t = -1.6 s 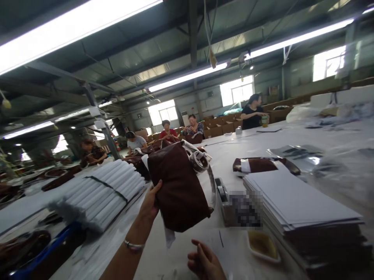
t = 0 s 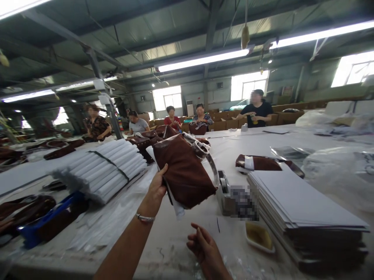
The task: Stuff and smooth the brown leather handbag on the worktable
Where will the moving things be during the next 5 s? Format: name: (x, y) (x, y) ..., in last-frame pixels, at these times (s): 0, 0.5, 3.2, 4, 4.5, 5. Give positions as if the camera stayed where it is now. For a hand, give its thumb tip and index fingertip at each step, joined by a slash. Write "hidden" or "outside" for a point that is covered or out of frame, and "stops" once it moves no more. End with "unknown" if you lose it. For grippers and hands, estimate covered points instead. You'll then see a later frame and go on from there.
brown leather handbag: (183, 172) (183, 172) (210, 190) (181, 207) (180, 211) (182, 217)
left hand: (169, 165)/(171, 163) (169, 165)/(169, 162) (194, 176)/(191, 170) (172, 215)/(178, 213) (172, 225)/(178, 224) (182, 235)/(185, 241)
right hand: (198, 229)/(193, 225) (198, 229)/(193, 225) (188, 165)/(186, 165) (198, 228)/(206, 225) (191, 241)/(177, 246) (188, 234)/(180, 238)

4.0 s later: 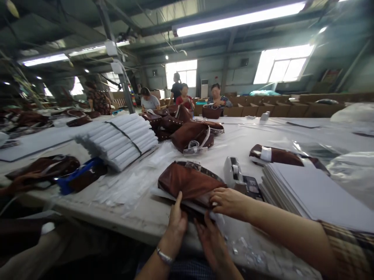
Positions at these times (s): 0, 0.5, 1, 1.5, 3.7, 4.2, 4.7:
brown leather handbag: (191, 185) (190, 188) (192, 194) (193, 197) (194, 197) (194, 198) (190, 182)
left hand: (182, 191)/(187, 189) (181, 199)/(187, 199) (190, 209)/(192, 214) (189, 228)/(189, 231) (197, 219)/(203, 210) (196, 218)/(204, 207) (193, 198)/(199, 186)
right hand: (208, 206)/(216, 205) (200, 215)/(185, 217) (198, 209)/(189, 211) (209, 211)/(203, 209) (187, 207)/(187, 208) (211, 246)/(208, 227) (201, 209)/(199, 200)

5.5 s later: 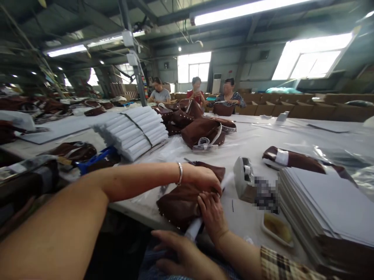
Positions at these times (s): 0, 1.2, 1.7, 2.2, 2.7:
brown leather handbag: (190, 196) (193, 192) (191, 197) (191, 193) (188, 187)
left hand: (213, 187)/(220, 193) (215, 210)/(214, 193) (207, 208)/(210, 196) (206, 207)/(210, 198) (192, 206)/(203, 199)

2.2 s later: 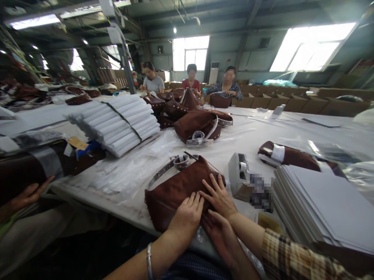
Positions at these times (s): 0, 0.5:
left hand: (198, 208)/(203, 198) (183, 208)/(195, 200)
right hand: (204, 200)/(196, 191) (189, 206)/(189, 191)

